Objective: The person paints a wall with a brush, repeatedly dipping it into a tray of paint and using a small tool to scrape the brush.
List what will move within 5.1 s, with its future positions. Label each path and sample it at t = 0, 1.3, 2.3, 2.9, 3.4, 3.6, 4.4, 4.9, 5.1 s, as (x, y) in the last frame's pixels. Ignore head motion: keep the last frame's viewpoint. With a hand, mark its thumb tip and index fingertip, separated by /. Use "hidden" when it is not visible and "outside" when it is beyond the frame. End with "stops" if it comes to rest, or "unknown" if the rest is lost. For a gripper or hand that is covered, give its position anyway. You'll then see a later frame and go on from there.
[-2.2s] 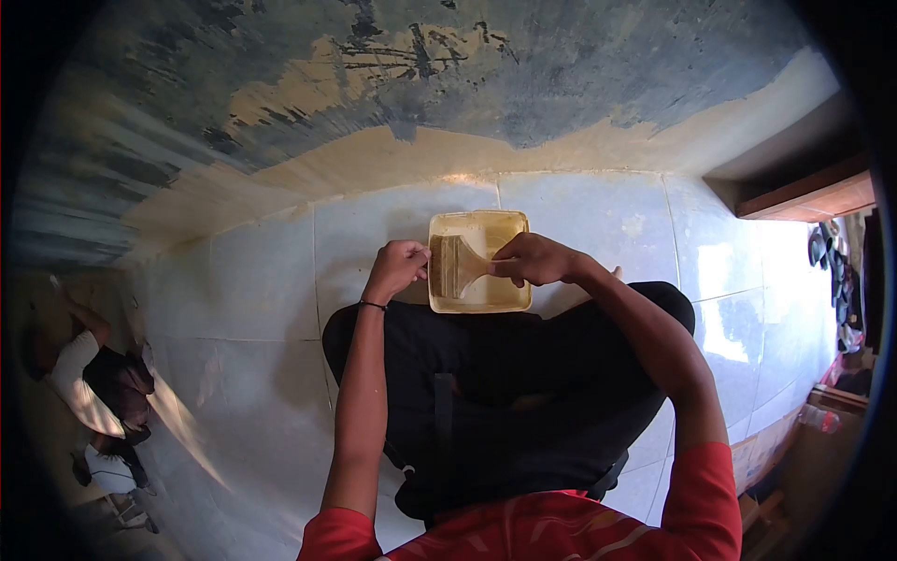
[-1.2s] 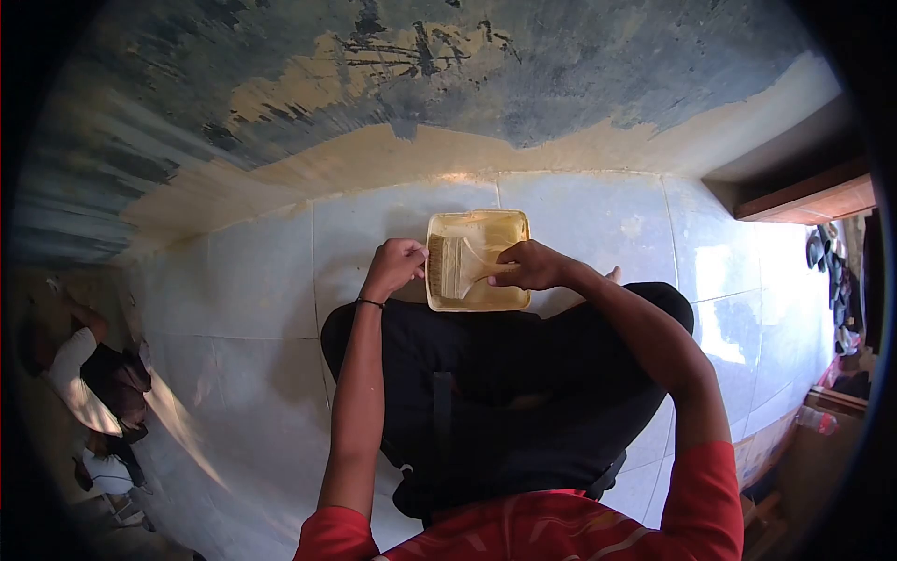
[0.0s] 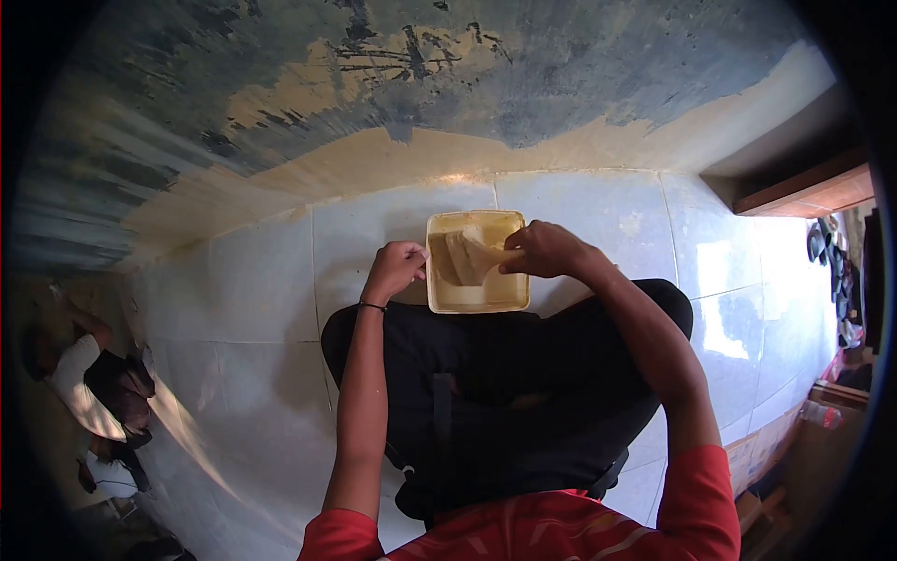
wide paintbrush with red-tipped handle: (481, 258) (474, 273) (473, 253) (486, 255) (468, 269) (468, 270) (477, 246) (509, 193) (533, 192)
right hand: (502, 269)/(510, 250) (493, 273)/(513, 283) (494, 254)/(507, 263) (504, 253)/(524, 265) (493, 269)/(515, 282) (491, 270)/(512, 283) (504, 254)/(515, 262) (526, 204)/(517, 224) (540, 203)/(534, 216)

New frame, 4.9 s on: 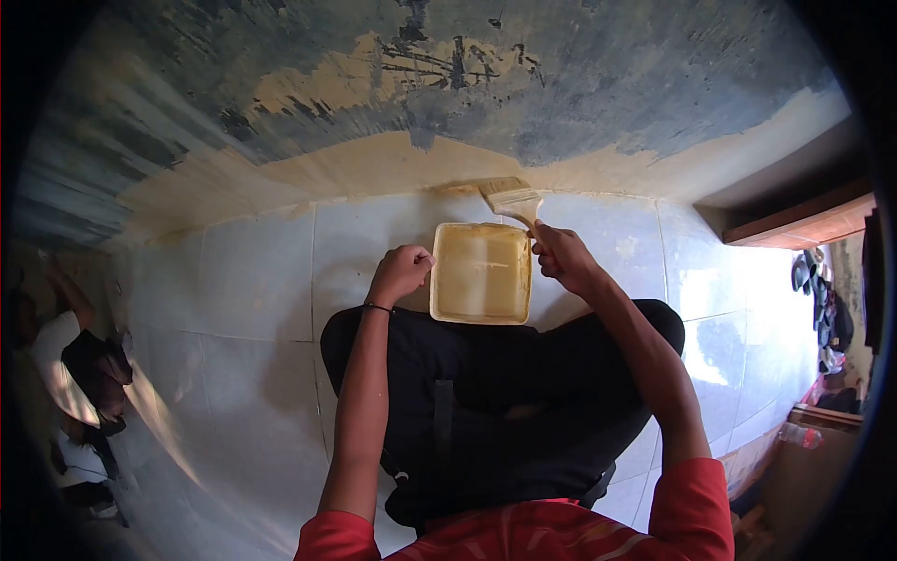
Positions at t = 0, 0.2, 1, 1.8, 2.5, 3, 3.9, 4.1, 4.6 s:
wide paintbrush with red-tipped handle: (521, 209) (543, 210) (638, 169) (736, 12) (568, 192) (552, 220) (784, 55) hidden (661, 148)
right hand: (538, 221)/(526, 240) (549, 221)/(542, 234) (643, 195)/(629, 207) (746, 66)/(711, 45) (569, 221)/(558, 220) (554, 234)/(551, 241) (793, 114)/(764, 90) (806, 65)/(774, 40) (662, 190)/(644, 183)

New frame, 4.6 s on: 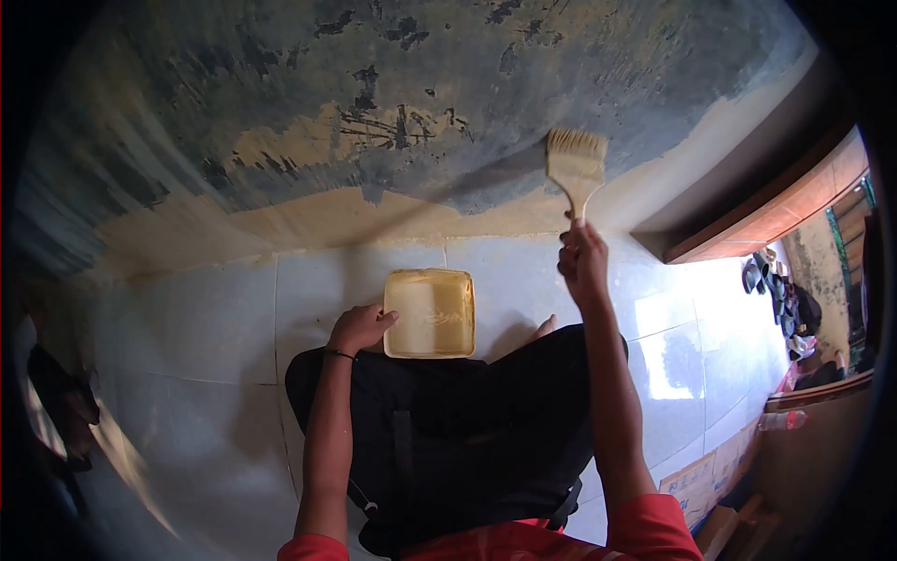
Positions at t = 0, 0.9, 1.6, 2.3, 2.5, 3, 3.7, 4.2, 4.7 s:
wide paintbrush with red-tipped handle: (577, 182) (516, 254) (669, 130) (638, 165) (615, 197) (598, 223) (590, 254) (660, 205) (768, 84)
right hand: (581, 218)/(565, 216) (519, 263)/(518, 272) (680, 173)/(658, 164) (644, 202)/(627, 194) (622, 228)/(610, 223) (605, 251)/(595, 248) (595, 270)/(591, 276) (673, 231)/(662, 234) (768, 121)/(752, 108)

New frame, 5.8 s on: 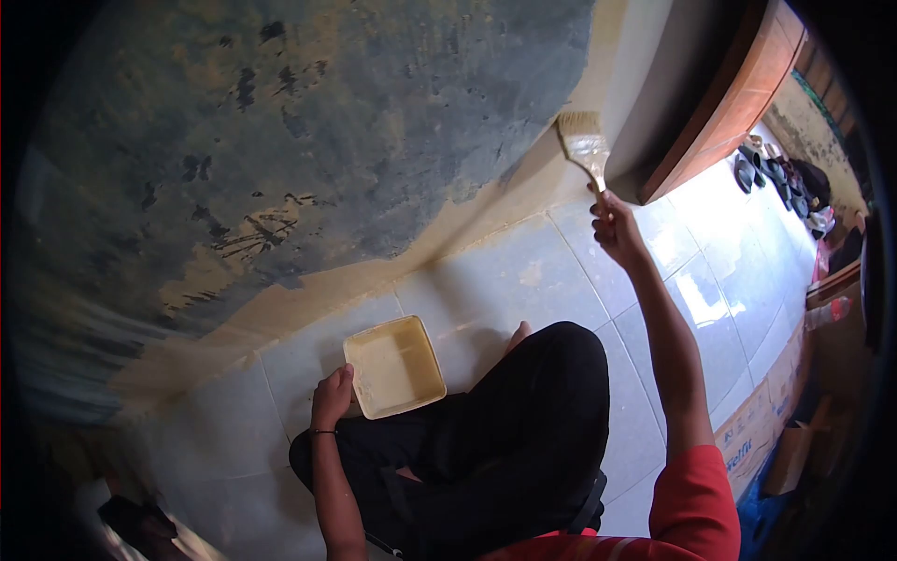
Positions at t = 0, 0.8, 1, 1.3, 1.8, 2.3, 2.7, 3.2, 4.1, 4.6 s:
wide paintbrush with red-tipped handle: (590, 157) (573, 228) (576, 216) (604, 168) (658, 5) (606, 120) (581, 210) (564, 230) stops
left hand: (349, 365)/(351, 378) (336, 357)/(343, 370) (337, 357)/(345, 371) (338, 357)/(346, 369) (333, 362)/(343, 371) (338, 357)/(347, 370) stops
right hand: (606, 191)/(590, 187) (581, 241)/(579, 250) (586, 229)/(585, 238) (626, 188)/(621, 197) (678, 24)/(643, 10) (623, 160)/(602, 152) (591, 235)/(584, 238) (577, 250)/(574, 258) stops

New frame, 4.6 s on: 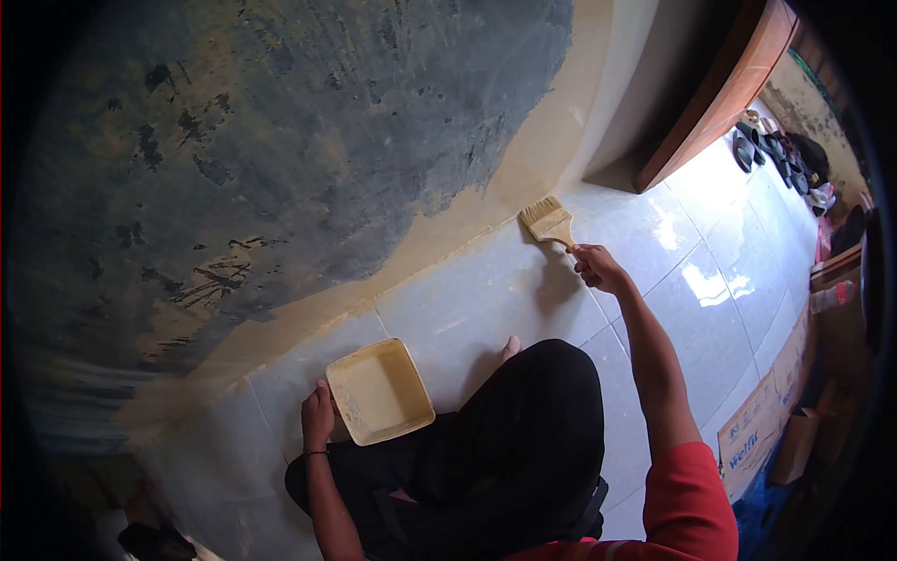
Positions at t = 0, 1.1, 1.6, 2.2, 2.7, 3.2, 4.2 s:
wide paintbrush with red-tipped handle: (556, 229) (556, 225) (586, 178) (372, 396) (386, 395) stops
left hand: (319, 380)/(332, 392) (318, 378)/(330, 389) (315, 384)/(331, 393) (329, 408)/(329, 406) (331, 396)/(323, 388) (334, 383)/(310, 361) (364, 400)/(342, 371)
right hand: (575, 246)/(568, 253) (576, 238)/(574, 248) (620, 194)/(611, 207) (392, 390)/(401, 380) (398, 384)/(415, 369) (341, 376)/(325, 392) (329, 434)/(311, 408)

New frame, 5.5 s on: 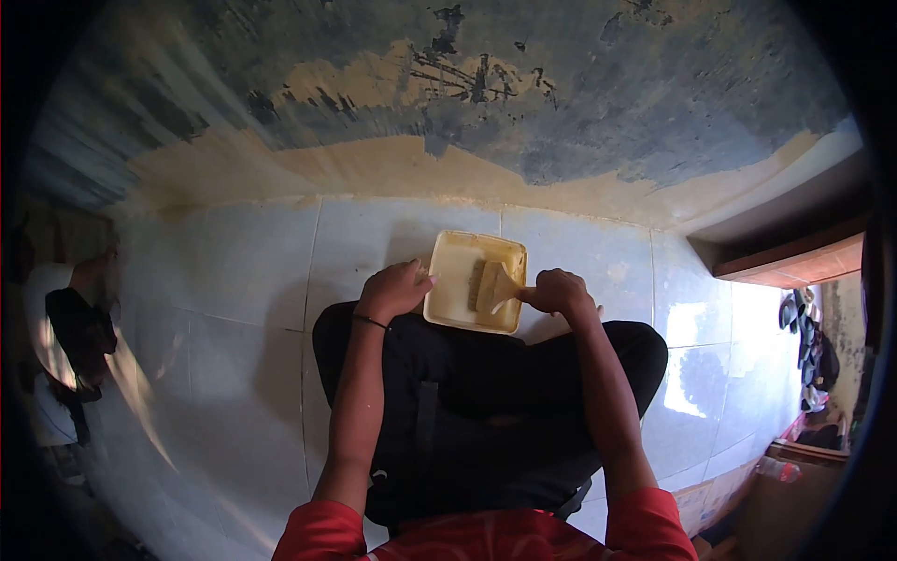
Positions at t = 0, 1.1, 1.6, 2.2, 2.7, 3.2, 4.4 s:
wide paintbrush with red-tipped handle: (506, 289) (501, 279) (515, 255) (507, 261) (507, 260) (507, 274) (475, 294)
left hand: (434, 278)/(416, 267) (425, 236)/(406, 262) (412, 241)/(410, 240) (423, 251)/(420, 244) (426, 251)/(421, 242) unknown
right hand: (518, 294)/(543, 300) (518, 287)/(541, 287) (545, 274)/(562, 272) (539, 276)/(556, 274) (537, 278)/(551, 275) (535, 286)/(550, 282) (501, 296)/(496, 293)

